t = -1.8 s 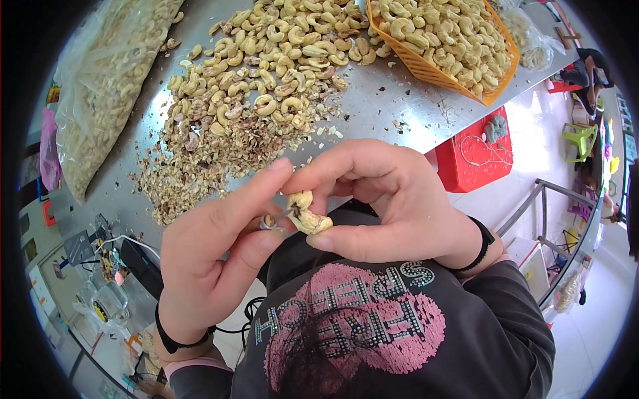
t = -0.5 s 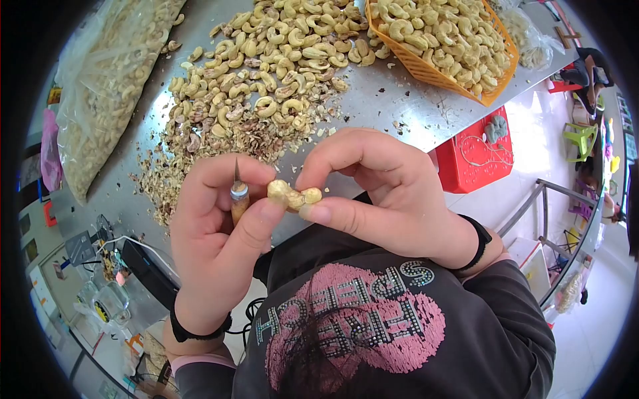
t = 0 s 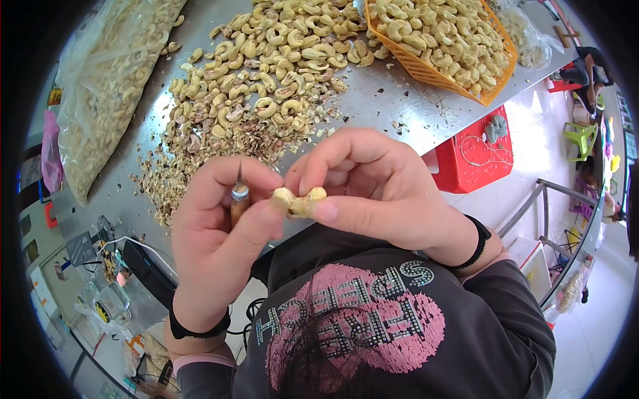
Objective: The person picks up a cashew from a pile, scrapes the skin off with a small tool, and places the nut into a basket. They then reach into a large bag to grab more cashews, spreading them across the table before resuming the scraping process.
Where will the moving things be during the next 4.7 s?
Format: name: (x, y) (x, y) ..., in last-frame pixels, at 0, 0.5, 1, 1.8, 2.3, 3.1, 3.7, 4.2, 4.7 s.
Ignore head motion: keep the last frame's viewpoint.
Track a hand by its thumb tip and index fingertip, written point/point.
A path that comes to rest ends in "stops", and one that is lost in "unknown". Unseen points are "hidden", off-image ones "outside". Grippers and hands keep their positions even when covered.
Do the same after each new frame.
small wooden-handled peeling knife: (240, 196) (280, 210) (285, 223) (279, 214) (276, 208) (262, 199) (251, 192) (276, 186) hidden
cashew with a dark spot: (299, 202) (317, 200) (315, 208) (305, 205) (307, 202) (305, 196) (300, 193) (302, 188) (458, 26)
left hand: (271, 206)/(263, 175) (282, 224)/(282, 167) (284, 239)/(293, 177) (277, 207)/(291, 170) (277, 223)/(284, 172) (279, 209)/(288, 168) (255, 203)/(261, 155) (267, 198)/(284, 157) (230, 184)/(246, 152)
right hand: (323, 210)/(308, 185) (331, 177)/(306, 175) (328, 182)/(312, 195) (311, 178)/(306, 195) (313, 183)/(309, 197) (312, 203)/(306, 194) (310, 203)/(302, 190) (315, 183)/(299, 179) (473, 26)/(470, 19)

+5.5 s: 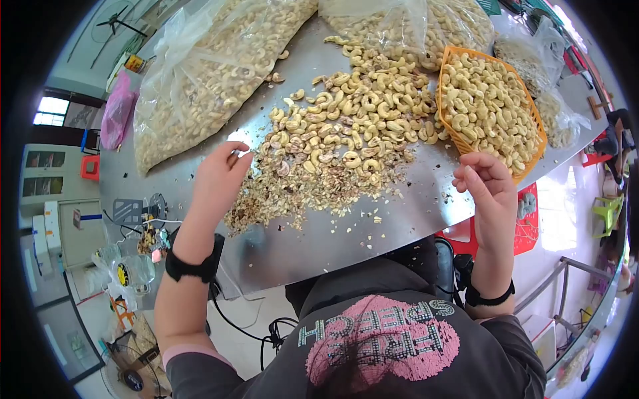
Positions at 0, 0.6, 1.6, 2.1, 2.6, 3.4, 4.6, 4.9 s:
small wooden-handled peeling knife: hidden (248, 156) (331, 221) (335, 229) (352, 236) (351, 253) hidden hidden
cashew with patchy brown skin: hidden hidden (355, 233) (361, 235) (371, 232) (375, 246) (366, 233) (367, 231)
left hand: (247, 156)/(242, 148) (265, 161)/(256, 153) (352, 234)/(348, 219) (358, 237)/(353, 225) (347, 240)/(351, 210) (349, 258)/(363, 228) (346, 237)/(361, 214) (343, 235)/(358, 214)
right hand: (469, 172)/(465, 158) (428, 196)/(427, 181) (366, 242)/(355, 221) (371, 238)/(351, 224) (373, 246)/(367, 218) (372, 266)/(372, 239) (366, 248)/(363, 222) (365, 246)/(362, 217)

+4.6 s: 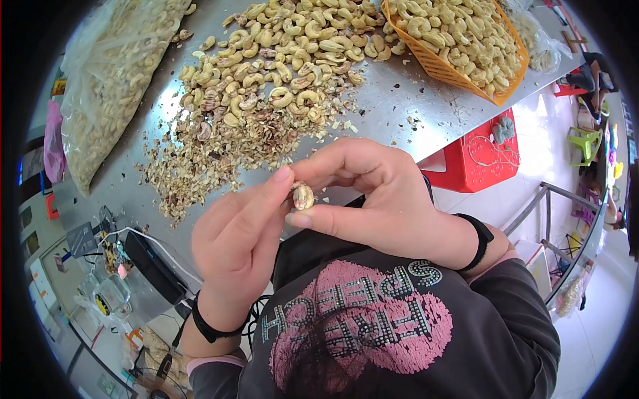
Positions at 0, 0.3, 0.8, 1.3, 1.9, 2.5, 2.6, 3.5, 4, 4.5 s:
small wooden-handled peeling knife: hidden hidden (285, 199) (269, 186) (283, 195) (273, 200) (272, 201) (272, 209) (276, 211) (289, 222)
cashew with patchy brown skin: (303, 196) (304, 192) (304, 190) (298, 188) (300, 187) (296, 189) (297, 187) (303, 189) (311, 195) (320, 208)
left hand: (280, 205)/(286, 170) (275, 203)/(283, 170) (287, 203)/(287, 162) (274, 202)/(270, 161) (279, 204)/(285, 164) (270, 206)/(273, 165) (274, 210)/(275, 165) (260, 203)/(282, 169) (277, 220)/(275, 165) (296, 233)/(292, 171)
right hand: (306, 217)/(295, 179) (305, 215)/(292, 172) (305, 212)/(302, 178) (300, 209)/(302, 172) (303, 209)/(304, 179) (313, 207)/(311, 177) (314, 204)/(312, 175) (317, 205)/(306, 175) (318, 219)/(299, 182) (329, 201)/(319, 218)

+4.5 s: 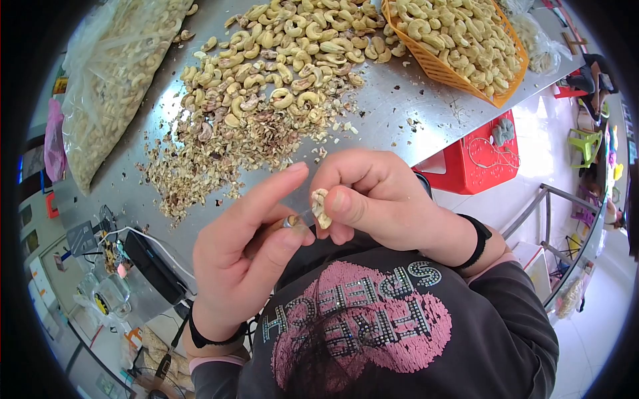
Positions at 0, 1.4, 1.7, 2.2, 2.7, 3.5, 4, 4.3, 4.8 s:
small wooden-handled peeling knife: (290, 221) (298, 229) (297, 217) (296, 200) (283, 203) (295, 203) (275, 190) (281, 196) (282, 197)
cashew with patchy brown skin: (321, 207) (324, 217) (323, 220) (313, 194) (311, 188) (311, 181) stops
left hand: (296, 233)/(292, 171) (303, 238)/(312, 181) (301, 227)/(319, 187) (291, 213)/(297, 176) (284, 212)/(293, 170) (295, 210)/(293, 160) (273, 196)/(291, 163) (278, 200)/(288, 165) (288, 207)/(289, 165)
right hand: (329, 200)/(319, 218) (331, 196)/(323, 231) (327, 195)/(316, 229) (316, 203)/(307, 196) (322, 184)/(307, 200) (323, 157)/(319, 191) (319, 185)/(313, 176) (315, 194)/(311, 165) (316, 196)/(315, 168)

